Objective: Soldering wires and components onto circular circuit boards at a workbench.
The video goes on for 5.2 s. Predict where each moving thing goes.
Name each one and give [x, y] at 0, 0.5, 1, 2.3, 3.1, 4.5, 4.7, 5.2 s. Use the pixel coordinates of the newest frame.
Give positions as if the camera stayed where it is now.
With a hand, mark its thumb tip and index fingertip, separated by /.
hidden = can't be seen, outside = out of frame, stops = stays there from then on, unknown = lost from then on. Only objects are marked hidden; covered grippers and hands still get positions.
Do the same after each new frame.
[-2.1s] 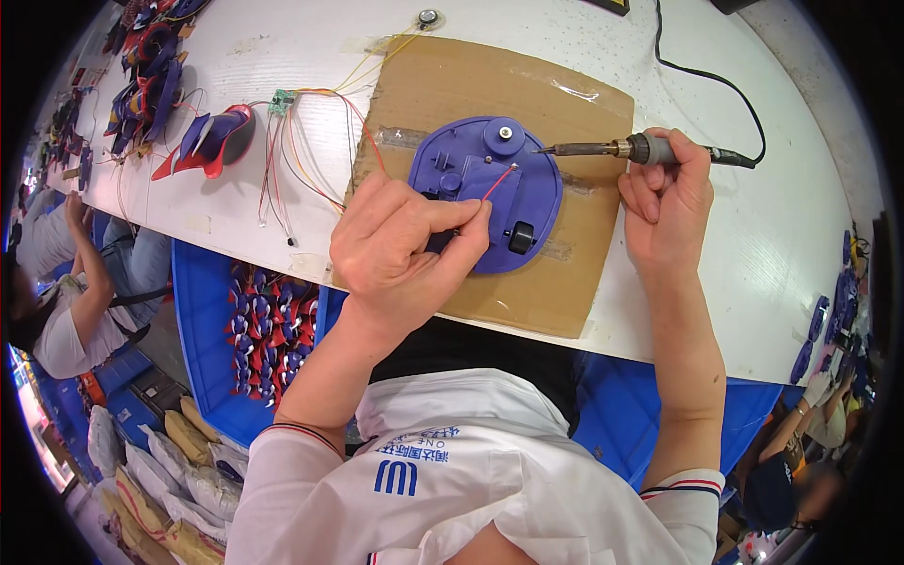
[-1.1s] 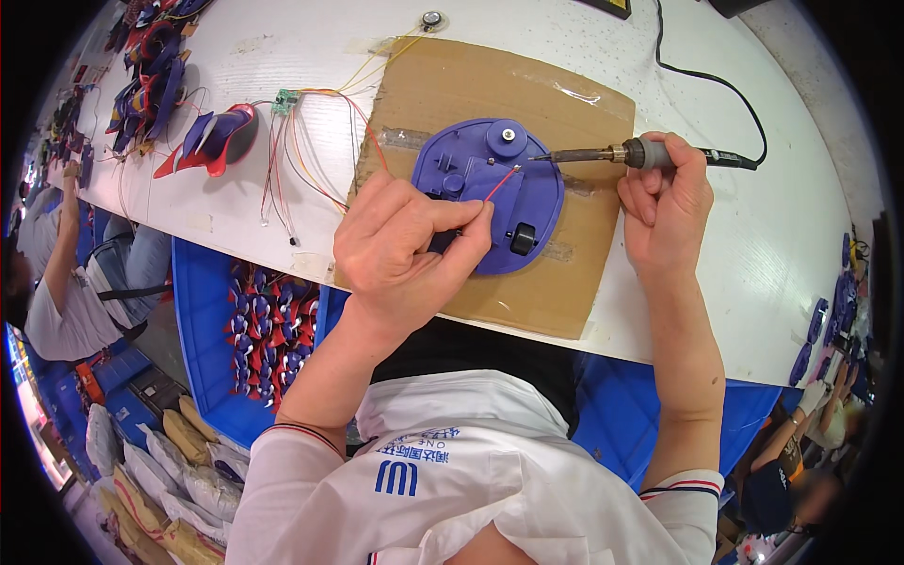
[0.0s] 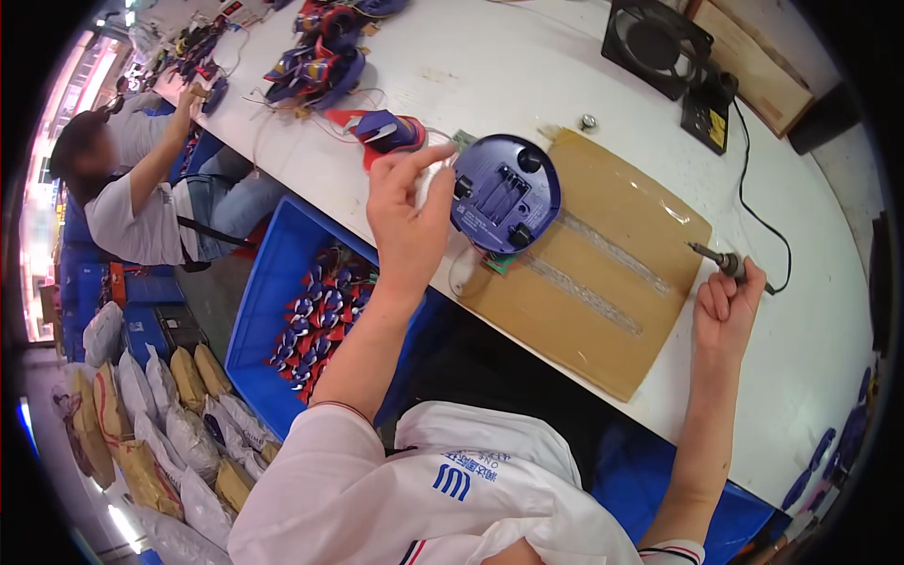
soldering iron: [729, 263] [728, 261] [727, 264] [711, 253] [790, 273] [701, 209] [712, 221] [741, 250]
round purple toy base: [501, 194] [479, 190] [491, 193] [409, 32] hidden hidden hidden [376, 28]
purple and red toy figure with wiring: [384, 133] [380, 97] [458, 159] [377, 16] hidden hidden hidden [362, 11]
round purple toy base: [797, 489] [797, 489] [797, 489] [797, 489] [797, 489] [792, 491] [779, 487] [752, 442]
round purple toy base: [822, 448] [822, 448] [822, 448] [822, 448] [822, 448] [821, 449] [813, 447] [789, 372]
left hand: [458, 183]/[439, 151] [413, 109]/[359, 78] [493, 215]/[437, 116] [413, 56]/[396, 28] [796, 433]/[815, 427] [775, 493]/[798, 482] [764, 488]/[789, 479] [733, 433]/[767, 415]
right hand: [747, 258]/[737, 262] [745, 255]/[737, 258] [744, 256]/[733, 256] [717, 244]/[707, 255] [746, 294]/[750, 305] [702, 222]/[687, 219] [709, 223]/[697, 235] [735, 238]/[725, 247]

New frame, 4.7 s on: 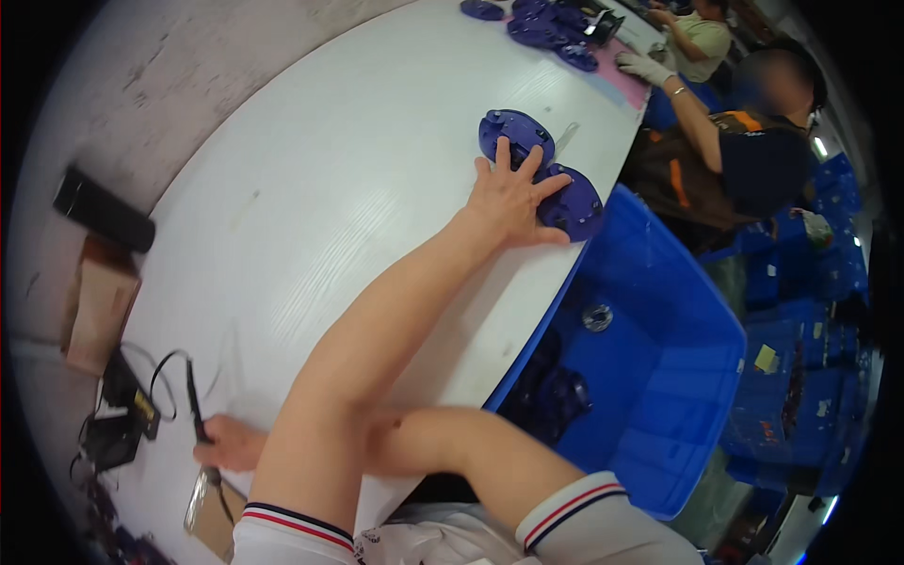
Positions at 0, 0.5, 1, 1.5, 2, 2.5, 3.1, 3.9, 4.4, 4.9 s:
soldering iron: [203, 444] [210, 434] [202, 449] [205, 428] [201, 418] [212, 372] [200, 346] [208, 366] [204, 409] [203, 443]
round purple toy base: [569, 202] [420, 393] [427, 400] [321, 551] [257, 538] [255, 556] stops
round purple toy base: [516, 141] [317, 346] [306, 395] stops
left hand: [562, 239]/[563, 177] [406, 414]/[386, 360] [440, 386]/[380, 350] [366, 553]/[282, 530] [293, 541]/[229, 540] [285, 561]/outside outside unknown
right hand: [203, 455]/[217, 461] [201, 448]/[212, 452] [194, 441]/[204, 452] [195, 420]/[207, 431] [192, 404]/[201, 414] [207, 361]/[210, 375] [199, 341]/[201, 347] [203, 358]/[205, 370] [193, 394]/[198, 412] [192, 433]/[197, 443]

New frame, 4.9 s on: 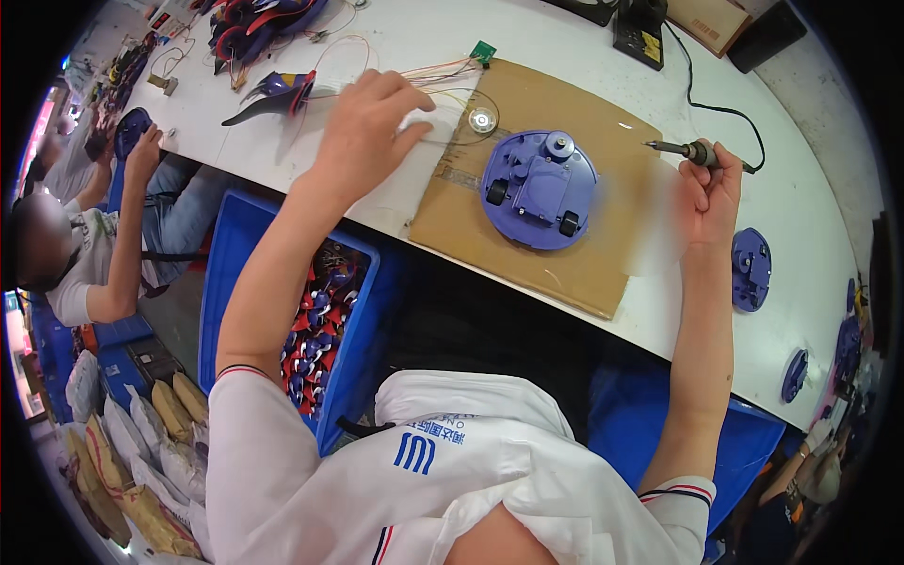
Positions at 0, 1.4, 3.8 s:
soldering iron: [702, 153] [636, 188] [631, 188]
left hand: [422, 125]/[425, 112] [480, 215]/[476, 203] unknown
right hand: [717, 145]/[700, 144] [657, 166]/[636, 166] [658, 165]/[635, 164]

